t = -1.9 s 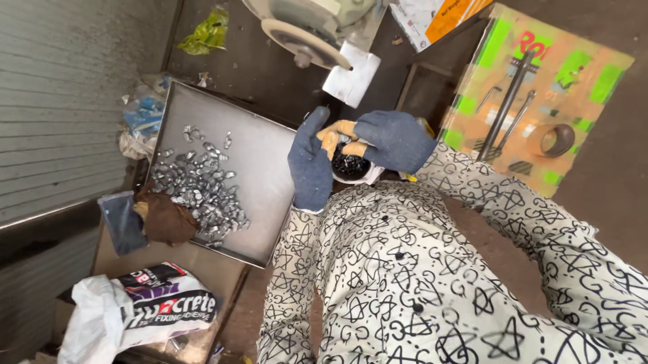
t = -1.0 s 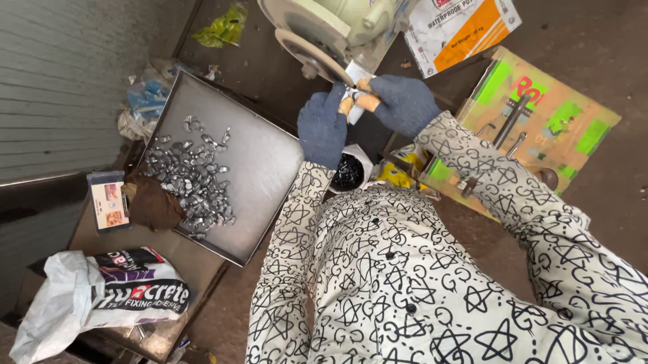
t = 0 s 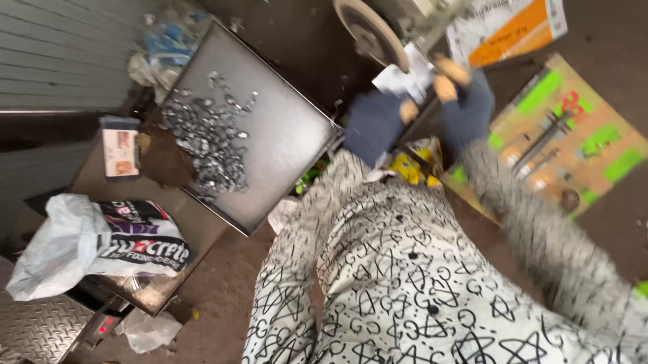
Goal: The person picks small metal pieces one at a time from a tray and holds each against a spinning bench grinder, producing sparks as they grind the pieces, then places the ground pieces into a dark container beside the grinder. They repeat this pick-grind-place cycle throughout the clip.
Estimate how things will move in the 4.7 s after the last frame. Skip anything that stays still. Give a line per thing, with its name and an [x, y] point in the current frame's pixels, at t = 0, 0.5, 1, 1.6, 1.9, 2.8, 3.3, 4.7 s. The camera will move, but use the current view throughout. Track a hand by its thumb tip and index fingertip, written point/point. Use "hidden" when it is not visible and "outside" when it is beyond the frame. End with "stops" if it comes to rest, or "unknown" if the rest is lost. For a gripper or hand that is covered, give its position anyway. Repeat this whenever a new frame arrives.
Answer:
small silver metal piece: hidden [336, 117] [402, 69] [404, 73] hidden hidden hidden hidden
left hand: [404, 107]/[400, 97] [328, 110]/[323, 93] [387, 80]/[383, 61] [388, 89]/[391, 64] [359, 105]/[351, 96] [383, 73]/[380, 58] [391, 78]/[394, 51] [382, 70]/[385, 49]
right hand: [422, 91]/[424, 80] [361, 152]/[365, 136] [404, 85]/[419, 68] [418, 75]/[410, 59] [412, 131]/[404, 127] [405, 79]/[417, 65] [412, 66]/[405, 49] [403, 77]/[416, 62]

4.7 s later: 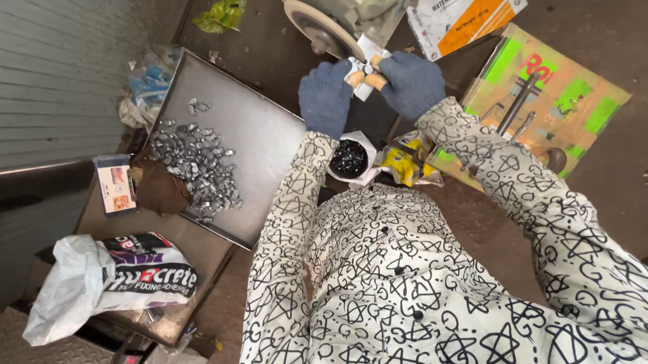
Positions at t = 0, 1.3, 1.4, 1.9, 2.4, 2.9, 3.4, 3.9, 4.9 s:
small silver metal piece: hidden [285, 137] [336, 134] [371, 68] [371, 70] hidden hidden hidden hidden
small silver metal piece: hidden hidden hidden hidden hidden hidden [245, 123] [371, 68] hidden
left hand: [349, 78]/[348, 59] [279, 138]/[272, 120] [321, 134]/[319, 112] [359, 77]/[351, 61] [358, 85]/[357, 62] [305, 93]/[295, 74] [245, 117]/[236, 103] [360, 78]/[355, 56] [369, 107]/[367, 85]
right hand: [368, 81]/[378, 65] [333, 152]/[335, 141] [341, 145]/[344, 126] [373, 83]/[383, 65] [385, 70]/[373, 56] [387, 146]/[377, 144] [346, 163]/[344, 155] [372, 84]/[381, 66] [395, 79]/[394, 75]

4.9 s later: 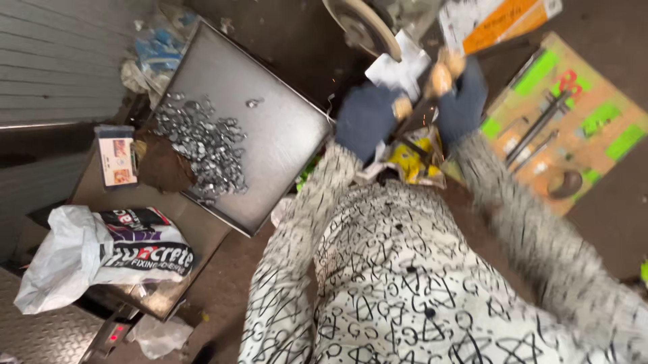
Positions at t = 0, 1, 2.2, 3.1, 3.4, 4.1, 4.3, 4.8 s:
small silver metal piece: [253, 103] [402, 64] hidden hidden hidden hidden hidden hidden
small silver metal piece: hidden hidden hidden hidden hidden hidden [372, 116] [401, 62]
left hand: [389, 107]/[390, 84] [376, 75]/[376, 61] [254, 116]/[245, 105] [378, 74]/[377, 53] [389, 77]/[390, 50] [287, 128]/[286, 113] [358, 111]/[359, 94] [377, 71]/[377, 52]
right hand: [422, 83]/[421, 77] [402, 78]/[413, 67] [368, 150]/[379, 136] [407, 76]/[413, 58] [412, 63]/[403, 47] [356, 148]/[355, 141] [379, 129]/[383, 108] [401, 74]/[413, 59]

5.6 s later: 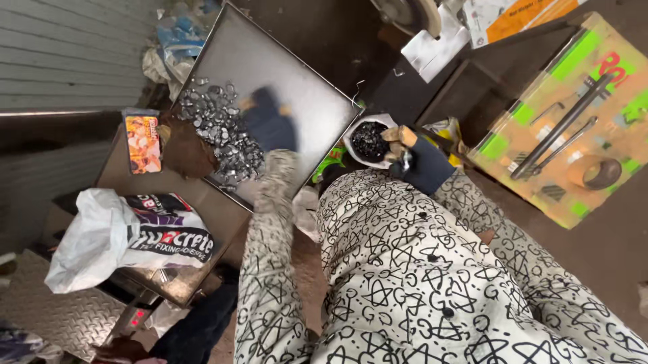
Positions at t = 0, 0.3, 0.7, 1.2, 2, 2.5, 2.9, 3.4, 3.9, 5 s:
small silver metal piece: hidden hidden hidden hidden hidden [420, 33] [428, 44] [429, 45] hidden hidden
small silver metal piece: hidden hidden hidden hidden hidden [323, 113] [323, 113] [323, 113] [323, 113] [433, 41]
left hand: [298, 111]/[286, 89] [324, 107]/[323, 91] [414, 68]/[407, 37] [409, 58]/[413, 33] [277, 113]/[266, 100] [423, 69]/[437, 33] [404, 61]/[405, 34] [409, 66]/[412, 38] [379, 113]/[375, 85] [408, 53]/[408, 37]
right hand: [399, 131]/[385, 137] [367, 140]/[371, 129] [427, 66]/[441, 53] [441, 52]/[438, 33] [387, 144]/[383, 143] [452, 68]/[465, 43] [429, 60]/[440, 45] [446, 48]/[440, 33] [423, 107]/[408, 113] [429, 60]/[443, 43]

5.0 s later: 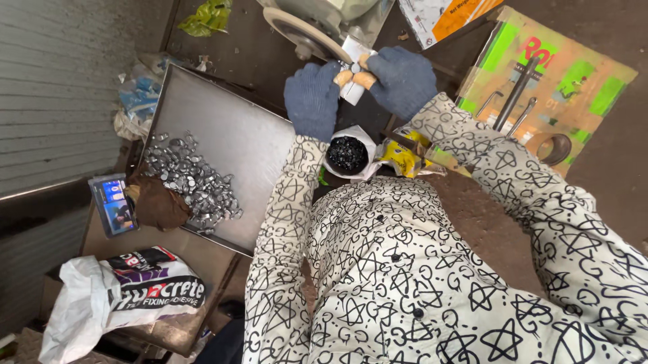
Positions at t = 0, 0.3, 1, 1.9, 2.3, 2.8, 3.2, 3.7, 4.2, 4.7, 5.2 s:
brown cloth rag: [159, 203] [159, 203] [159, 203] [159, 203] [159, 203] [161, 183] [196, 173] [213, 154] [231, 193] [227, 195] [240, 192]
small silver metal piece: [354, 68] [354, 69] [348, 160] [331, 174] [329, 172] [319, 173] [305, 172] hidden hidden hidden hidden
left hand: [339, 79]/[335, 66] [338, 86]/[335, 66] [284, 162]/[261, 153] [221, 190]/[203, 208] [195, 183]/[173, 204] [173, 178]/[146, 184] [179, 180]/[159, 170] [191, 127]/[162, 123] [206, 205]/[180, 215] [198, 205]/[174, 224] [183, 167]/[178, 172]
right hand: [356, 83]/[365, 66] [361, 81]/[363, 62] [364, 131]/[351, 136] [389, 120]/[363, 125] [355, 94]/[324, 103] [342, 104]/[313, 121] [342, 127]/[313, 143] [344, 139]/[327, 151] [159, 184]/[164, 177] [151, 197]/[148, 182] [204, 185]/[205, 174]

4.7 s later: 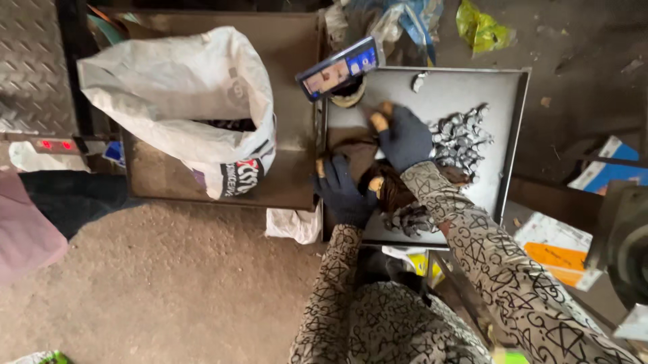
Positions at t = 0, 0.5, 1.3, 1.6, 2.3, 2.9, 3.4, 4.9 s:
brown cloth rag: [380, 177] [386, 187] [380, 183] [382, 170] [412, 98] [401, 100] [394, 94] [393, 107]
left hand: [382, 170]/[342, 146] [399, 120]/[386, 113] [386, 187]/[370, 164] [369, 183]/[371, 172] [429, 99]/[424, 60] [413, 145]/[423, 128] [395, 131]/[386, 102] [488, 121]/[510, 88]
right hand: [368, 109]/[380, 96] [375, 143]/[386, 138] [376, 132]/[382, 131] [453, 177]/[452, 176] [482, 278]/[475, 281] [483, 277]/[474, 279] [481, 272]/[472, 271] [529, 332]/[515, 321]

